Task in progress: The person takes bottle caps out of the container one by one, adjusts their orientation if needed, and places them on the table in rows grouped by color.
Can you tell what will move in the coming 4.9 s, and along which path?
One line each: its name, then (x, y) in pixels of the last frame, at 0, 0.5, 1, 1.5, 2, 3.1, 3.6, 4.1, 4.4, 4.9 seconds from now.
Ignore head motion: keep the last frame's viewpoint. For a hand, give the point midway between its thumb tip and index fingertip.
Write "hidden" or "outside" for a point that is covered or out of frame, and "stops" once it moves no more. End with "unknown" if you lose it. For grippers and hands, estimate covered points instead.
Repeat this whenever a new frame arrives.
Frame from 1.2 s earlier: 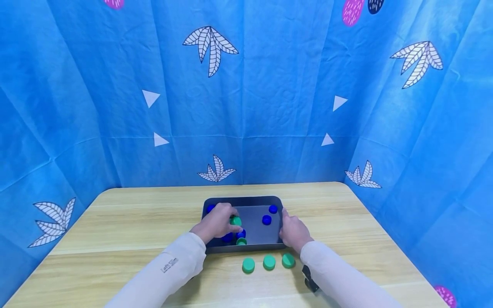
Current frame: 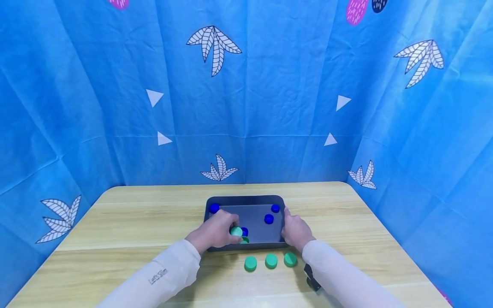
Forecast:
green bottle cap: (236, 232) (234, 239) (233, 246) (231, 252) (230, 257) (229, 264) stops
left hand: (236, 237) (234, 245) (232, 251) (229, 259) (229, 264) (227, 272) (228, 261) (207, 239) (207, 241) (205, 242)
right hand: (283, 219) (283, 219) (283, 219) (283, 219) (283, 218) (283, 219) (283, 219) (264, 215) (244, 235) (243, 238)

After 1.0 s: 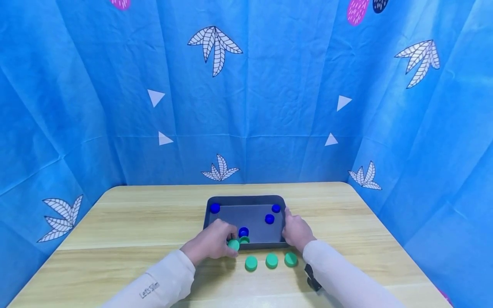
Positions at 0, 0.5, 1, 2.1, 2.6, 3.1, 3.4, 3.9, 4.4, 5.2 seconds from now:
green bottle cap: (233, 246) (232, 252) (231, 256) (230, 263) stops
left hand: (233, 251) (230, 259) (229, 264) (228, 272) (229, 261) (208, 238) (208, 240) stops
right hand: (283, 219) (284, 219) (284, 218) (284, 219) (284, 219) (264, 215) (245, 235) (243, 237) (246, 236) (244, 233)

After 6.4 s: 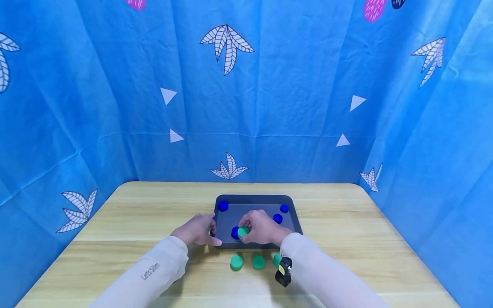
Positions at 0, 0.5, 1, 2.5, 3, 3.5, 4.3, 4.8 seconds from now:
green bottle cap: (243, 232) (239, 236) (235, 241) (222, 253) (218, 256) (214, 259) (212, 266) (212, 267)
right hand: (237, 235) (232, 240) (228, 246) (215, 257) (212, 262) (209, 265) (208, 270) (209, 271)

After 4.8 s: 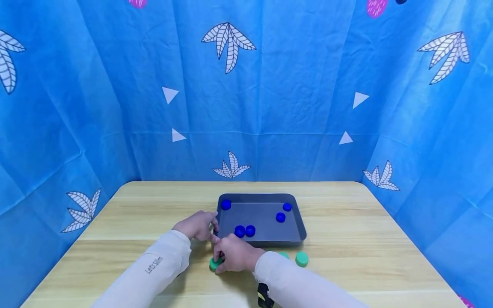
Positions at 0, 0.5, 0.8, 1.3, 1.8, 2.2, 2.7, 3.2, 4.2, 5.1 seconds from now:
blue bottle cap: (240, 231) (240, 231) (240, 231) (240, 231) (240, 231) (240, 231) (244, 229) (241, 222) (238, 228) (230, 236)
left hand: (215, 239) (215, 239) (215, 239) (215, 240) (219, 236) (240, 227) (242, 235) (241, 225) (236, 231) (230, 239)
right hand: (212, 269) (212, 270) (212, 269) (238, 222) (292, 210) (295, 216) stops

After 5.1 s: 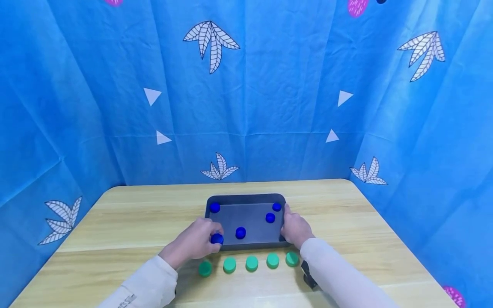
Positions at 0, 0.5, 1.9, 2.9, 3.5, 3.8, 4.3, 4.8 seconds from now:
blue bottle cap: (217, 240) (212, 246) (204, 280) (203, 288) (203, 289) stops
left hand: (217, 242) (214, 250) (202, 285) (201, 295) (201, 296) (204, 285) (218, 222) (215, 210)

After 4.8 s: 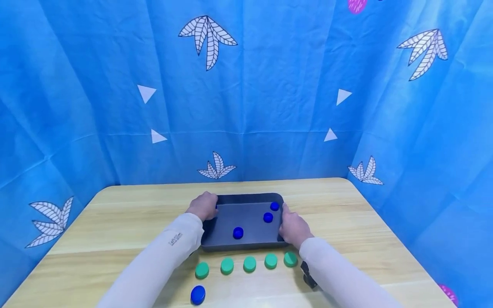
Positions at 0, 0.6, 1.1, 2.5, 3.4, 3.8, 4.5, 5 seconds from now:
blue bottle cap: hidden (216, 213) (218, 213) (223, 224) (226, 232) (225, 236) (226, 252) (227, 268)
left hand: (212, 211) (212, 216) (215, 215) (222, 227) (225, 237) (225, 241) (227, 257) (225, 275)

